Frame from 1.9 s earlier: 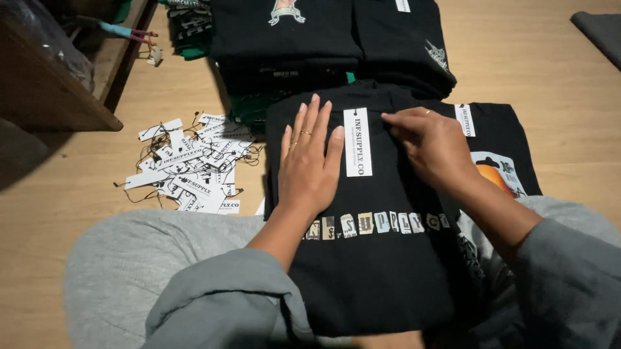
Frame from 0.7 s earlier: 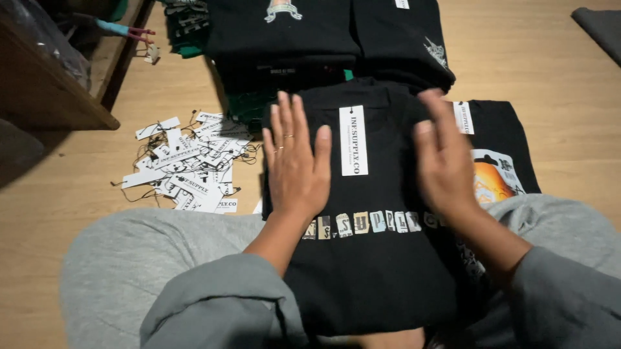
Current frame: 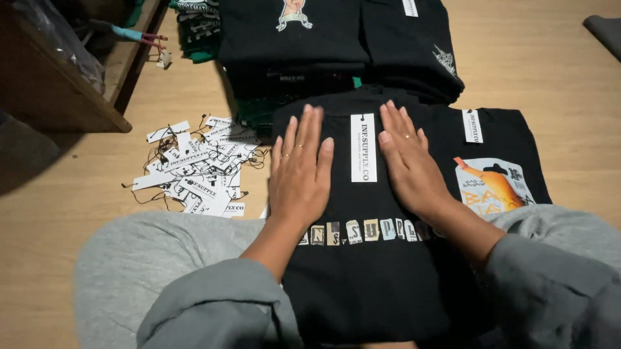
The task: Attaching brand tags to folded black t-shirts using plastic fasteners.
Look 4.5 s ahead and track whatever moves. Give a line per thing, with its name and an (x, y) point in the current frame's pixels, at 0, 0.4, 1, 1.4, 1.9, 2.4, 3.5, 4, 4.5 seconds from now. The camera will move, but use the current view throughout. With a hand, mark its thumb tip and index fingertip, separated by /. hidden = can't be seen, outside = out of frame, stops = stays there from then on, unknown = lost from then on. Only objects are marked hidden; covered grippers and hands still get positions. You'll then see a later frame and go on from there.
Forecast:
left hand: (332, 144)/(319, 110) (389, 183)/(371, 119) (355, 154)/(357, 113) (359, 154)/(358, 115) (369, 162)/(377, 133) (383, 171)/(378, 135) (328, 172)/(292, 149) (292, 130)/(296, 101) (294, 128)/(296, 112)
right hand: (383, 138)/(382, 107) (396, 150)/(383, 124) (398, 155)/(378, 124) (400, 157)/(371, 126) (401, 159)/(375, 143) (401, 153)/(411, 128) (406, 171)/(412, 150) (426, 128)/(426, 102) (421, 130)/(427, 114)

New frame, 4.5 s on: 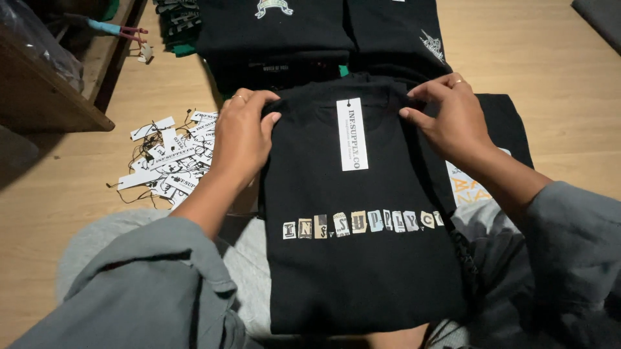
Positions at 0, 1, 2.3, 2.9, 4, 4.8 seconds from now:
folded black t-shirt with collage lettering and attached tag: (358, 207) (357, 206) (355, 196) (375, 182) (494, 147) (501, 143)
left hand: (275, 116)/(276, 100) (277, 118)/(267, 102) (271, 146)/(264, 157) (281, 146)/(273, 149) (435, 111)/(418, 113) (473, 135)/(446, 99)
right hand: (405, 114)/(411, 98) (411, 120)/(427, 93) (421, 139)/(425, 156) (446, 137)/(446, 145) (552, 113)/(552, 120) (536, 109)/(550, 115)

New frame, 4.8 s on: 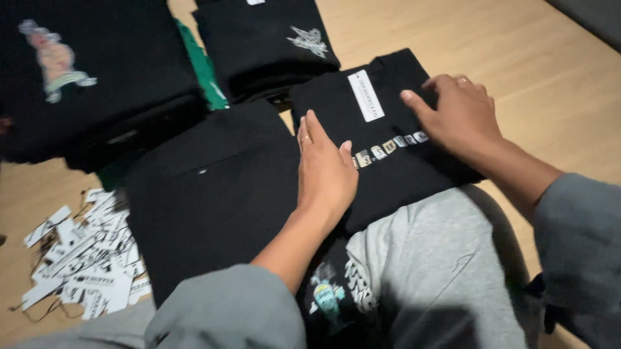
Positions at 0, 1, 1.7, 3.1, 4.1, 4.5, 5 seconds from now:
folded black t-shirt with collage lettering and attached tag: (383, 139) (333, 183) stops
stack of folded black t-shirts with cartoon cup print: (231, 221) (231, 221) (231, 221) (236, 260) (236, 247) (239, 246) (227, 254)
left hand: (345, 146)/(307, 114) (193, 224)/(176, 187) (189, 245)/(168, 206) (123, 255)/(109, 248) (119, 241)/(131, 250) (134, 234)/(139, 254) (121, 242)/(126, 242)
right hand: (406, 93)/(428, 89) (205, 237)/(202, 191) (220, 237)/(217, 194) (246, 200)/(281, 184) (245, 204)/(297, 166) (257, 201)/(306, 161) (249, 211)/(274, 182)

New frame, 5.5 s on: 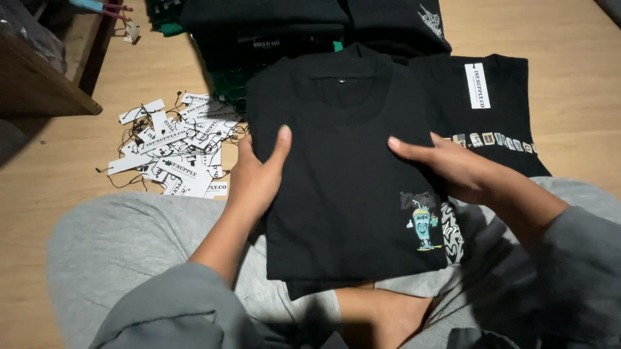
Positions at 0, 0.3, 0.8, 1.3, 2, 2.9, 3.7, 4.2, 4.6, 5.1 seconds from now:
stack of folded black t-shirts with cartoon cup print: (349, 169) (367, 175) (355, 159) (354, 164) (353, 165) (354, 164) (353, 167) (361, 184) (347, 196) (360, 210)
left hand: (288, 127)/(252, 138) (289, 125)/(255, 133) (272, 129)/(257, 132) (290, 122)/(249, 139) (300, 125)/(252, 134) (297, 118)/(276, 144) (296, 125)/(258, 145) (289, 146)/(295, 183) (271, 149)/(252, 167) (276, 144)/(282, 205)
right hand: (374, 140)/(392, 135) (419, 149)/(423, 183) (408, 128)/(405, 105) (395, 138)/(406, 130) (411, 142)/(423, 133) (401, 139)/(405, 129) (396, 136)/(409, 129) (415, 152)/(404, 187) (402, 177)/(399, 158) (421, 176)/(455, 157)

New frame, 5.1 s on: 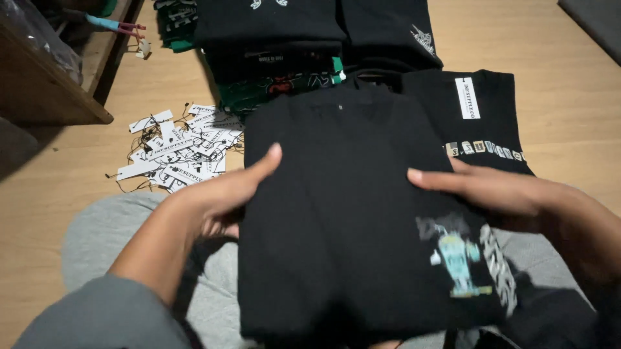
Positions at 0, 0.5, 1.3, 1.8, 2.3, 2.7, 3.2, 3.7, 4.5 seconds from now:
stack of folded black t-shirts with cartoon cup print: (359, 207) (346, 215) stops
left hand: (282, 146)/(286, 203) (312, 128)/(278, 95) (345, 150)/(347, 123) (342, 153)/(345, 146) (243, 180)/(230, 183) (245, 200)/(224, 191) (241, 201)/(229, 185) (239, 197)/(238, 197) (244, 199)/(240, 192)
right hand: (414, 175)/(447, 161) (401, 148)/(422, 126) (361, 153)/(356, 136) (359, 154)/(350, 143) (364, 152)/(352, 141) stops

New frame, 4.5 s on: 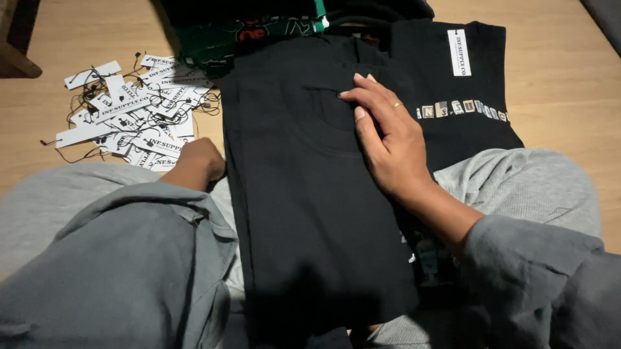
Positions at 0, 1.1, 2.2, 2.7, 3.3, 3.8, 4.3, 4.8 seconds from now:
white brand tag with black fastener: hidden hidden hidden hidden (241, 64) (328, 150) (316, 156) (284, 122)
left hand: (216, 166)/(211, 159) (207, 156)/(185, 148) (205, 159)/(196, 158) (211, 128)/(202, 130) (269, 43)/(257, 43) (346, 84)/(338, 95) (359, 83)/(348, 93) (372, 106)/(384, 81)
right hand: (361, 109)/(342, 95) (363, 110)/(344, 97) (365, 108)/(345, 94) (366, 106)/(348, 92) (363, 110)/(350, 97) (344, 114)/(341, 94) (371, 96)/(364, 88) (368, 102)/(364, 98)

